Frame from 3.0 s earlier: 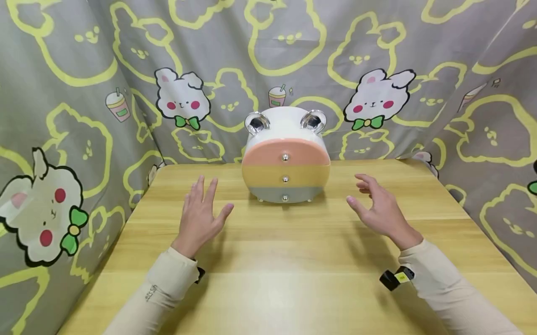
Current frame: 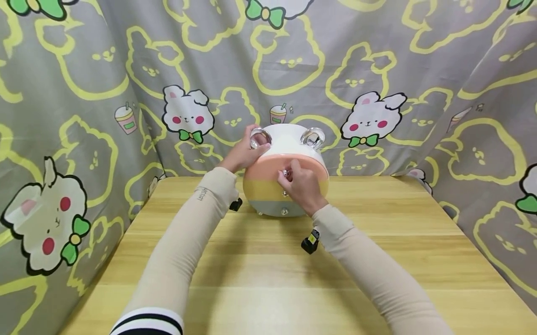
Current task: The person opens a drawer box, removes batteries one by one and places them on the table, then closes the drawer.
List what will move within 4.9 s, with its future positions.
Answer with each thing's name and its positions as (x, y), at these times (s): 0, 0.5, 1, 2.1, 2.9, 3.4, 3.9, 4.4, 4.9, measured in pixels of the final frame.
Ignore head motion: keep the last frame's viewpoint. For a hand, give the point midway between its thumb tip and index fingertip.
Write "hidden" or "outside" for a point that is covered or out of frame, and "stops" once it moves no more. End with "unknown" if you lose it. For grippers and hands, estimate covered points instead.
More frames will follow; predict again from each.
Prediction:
pink drawer with silver knob: (284, 167) (284, 171) (284, 175) (287, 182) (288, 185) stops
right hand: (285, 171) (286, 175) (287, 180) (288, 193) (288, 199) (287, 202) stops

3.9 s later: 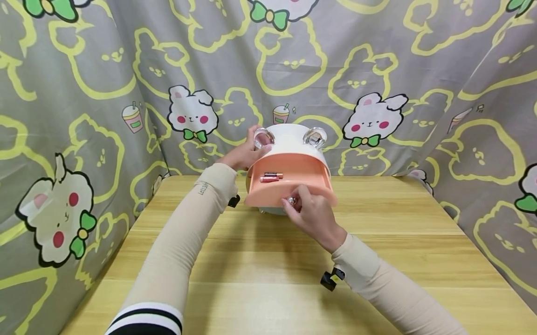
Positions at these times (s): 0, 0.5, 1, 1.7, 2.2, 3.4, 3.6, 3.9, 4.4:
right hand: (289, 201) (289, 203) (288, 203) (295, 194) (295, 193) (314, 158) (322, 164) (322, 165) (319, 141)

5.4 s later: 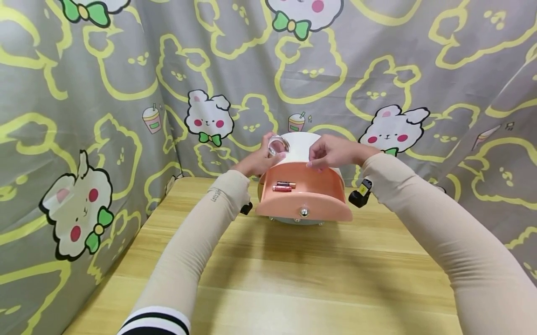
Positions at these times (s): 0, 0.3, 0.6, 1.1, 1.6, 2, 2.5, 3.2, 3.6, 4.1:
black and gold battery: (286, 184) (286, 184) (286, 184) (286, 184) (285, 184) (285, 183) (288, 183) (297, 184) (299, 186) (301, 187)
right hand: (313, 168) (302, 172) (298, 176) (296, 184) (298, 188) (297, 189) (299, 192) (303, 199) (304, 197) (307, 192)

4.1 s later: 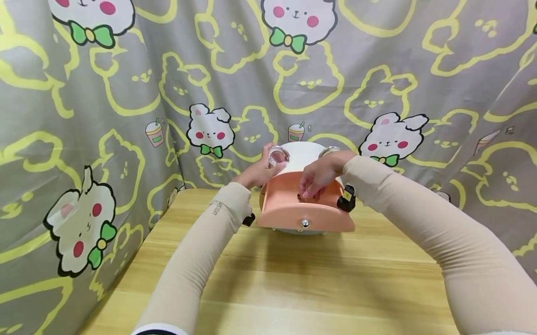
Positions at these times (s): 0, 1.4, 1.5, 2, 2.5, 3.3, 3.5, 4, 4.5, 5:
black and gold battery: (300, 195) (310, 196) (311, 195) (316, 195) (320, 194) (333, 191) (338, 189) (346, 189) (356, 193) (363, 199)
right hand: (307, 200) (314, 194) (314, 194) (320, 191) (324, 189) (338, 185) (344, 185) (351, 185) (360, 188) (366, 193)

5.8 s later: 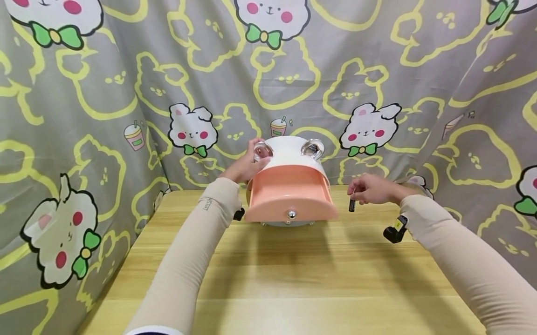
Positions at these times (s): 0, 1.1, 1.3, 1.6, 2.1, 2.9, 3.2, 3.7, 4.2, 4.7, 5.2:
black and gold battery: (352, 203) (358, 227) (358, 231) (360, 237) (358, 240) stops
right hand: (353, 198) (360, 222) (359, 227) (360, 232) (359, 236) (358, 237) (358, 238) (355, 239) (354, 235) (355, 229) (358, 213)

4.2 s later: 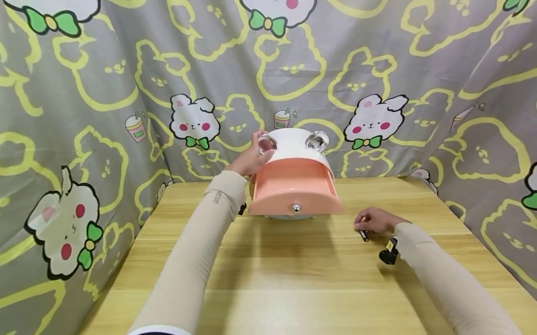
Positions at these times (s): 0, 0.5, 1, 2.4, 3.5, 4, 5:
right hand: (357, 229) (359, 223) (363, 208) (303, 181) (282, 195) (282, 206) (285, 205)

